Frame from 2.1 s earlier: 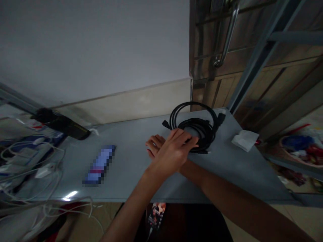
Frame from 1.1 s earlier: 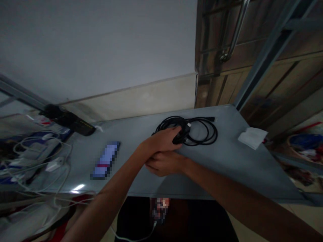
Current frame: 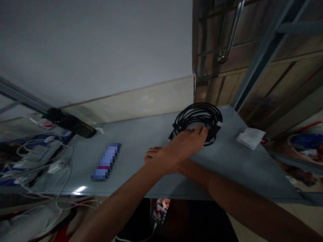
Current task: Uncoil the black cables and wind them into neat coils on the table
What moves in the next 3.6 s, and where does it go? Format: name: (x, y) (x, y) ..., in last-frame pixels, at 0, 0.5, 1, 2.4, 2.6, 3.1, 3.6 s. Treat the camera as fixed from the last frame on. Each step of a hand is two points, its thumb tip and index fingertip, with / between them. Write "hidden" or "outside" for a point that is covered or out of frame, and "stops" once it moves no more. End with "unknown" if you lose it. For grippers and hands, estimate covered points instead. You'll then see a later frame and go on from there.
bundle of coiled black cables: (199, 121) (200, 131) (176, 130) (160, 141) (163, 140) (165, 140) (159, 144)
left hand: (199, 139)/(204, 135) (205, 153)/(205, 141) (171, 147)/(174, 143) (150, 136)/(144, 129) (154, 138)/(146, 127) (155, 137)/(152, 125) (141, 130)/(139, 124)
right hand: (148, 166)/(147, 164) (148, 163)/(149, 166) (144, 174)/(146, 171) (165, 132)/(166, 121) (168, 130)/(167, 120) (167, 127)/(168, 123) (168, 134)/(161, 126)

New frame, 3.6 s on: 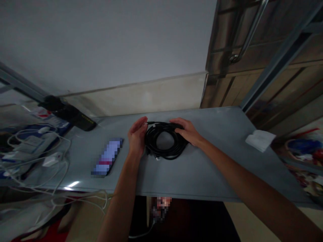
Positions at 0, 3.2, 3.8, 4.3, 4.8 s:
left hand: (148, 125)/(145, 119) (140, 166)/(144, 176) (154, 124)/(155, 123) (156, 124)/(160, 125) (158, 128)/(159, 126)

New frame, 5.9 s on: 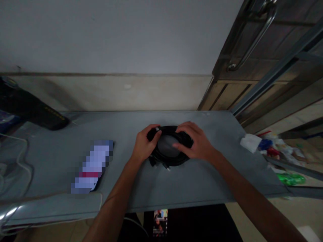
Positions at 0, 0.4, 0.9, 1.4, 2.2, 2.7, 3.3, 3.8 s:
bundle of coiled black cables: (169, 145) (173, 144) (211, 136) (212, 135) (213, 135) (213, 135) (213, 135) (216, 133)
left hand: (162, 130)/(162, 126) (145, 120)/(151, 122) (137, 119)/(145, 122) (143, 119)/(149, 122) stops
right hand: (170, 148)/(172, 135) (165, 163)/(171, 157) (205, 149)/(212, 147) (214, 153)/(221, 143) (216, 144)/(223, 145) (215, 145)/(222, 145) (212, 144)/(221, 147) (216, 140)/(222, 145)

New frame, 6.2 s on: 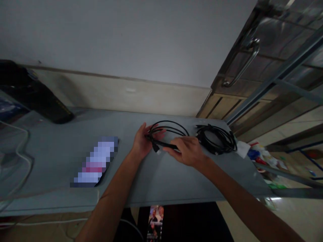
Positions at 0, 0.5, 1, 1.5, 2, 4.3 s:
black cable: (168, 135) (164, 142) (171, 154) (172, 153) (172, 147) (201, 161)
left hand: (149, 120)/(158, 125) (159, 127)/(156, 124) (171, 132)/(168, 133) (170, 130)/(167, 130) (165, 127)/(163, 129) (163, 128)/(163, 133)
right hand: (163, 149)/(170, 148) (167, 150)/(168, 142) (170, 139)/(169, 135) (177, 131)/(176, 134) (189, 124)/(186, 127) outside

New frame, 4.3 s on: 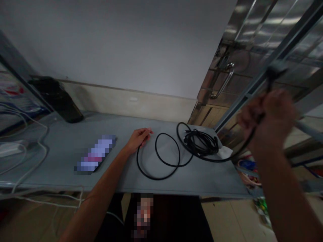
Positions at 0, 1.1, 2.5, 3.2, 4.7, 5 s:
black cable: (174, 153) (155, 160) (157, 158) (158, 146) (155, 143) (156, 143)
left hand: (152, 129)/(153, 134) (152, 133)/(154, 130) (157, 134)/(161, 132) (157, 136)/(156, 131) (156, 133)/(153, 131) (157, 136)/(153, 130)
right hand: (247, 97)/(241, 107) (152, 146)/(155, 142) (155, 142)/(151, 138) (161, 135)/(162, 127) (159, 132)/(164, 138) (160, 132)/(163, 136)

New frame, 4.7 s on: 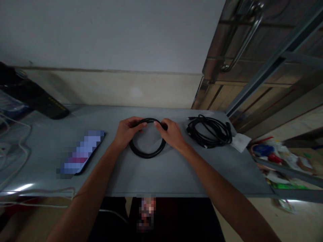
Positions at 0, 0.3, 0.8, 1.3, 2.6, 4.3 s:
left hand: (148, 124)/(146, 122) (150, 128)/(147, 120) (149, 123)/(147, 123) (146, 125)/(144, 121) (133, 115)/(134, 118) (117, 109)/(146, 118)
right hand: (154, 122)/(161, 129) (156, 122)/(160, 126) (157, 120)/(160, 124) (156, 126)/(157, 125) (170, 122)/(172, 110) (212, 46)/(200, 73)

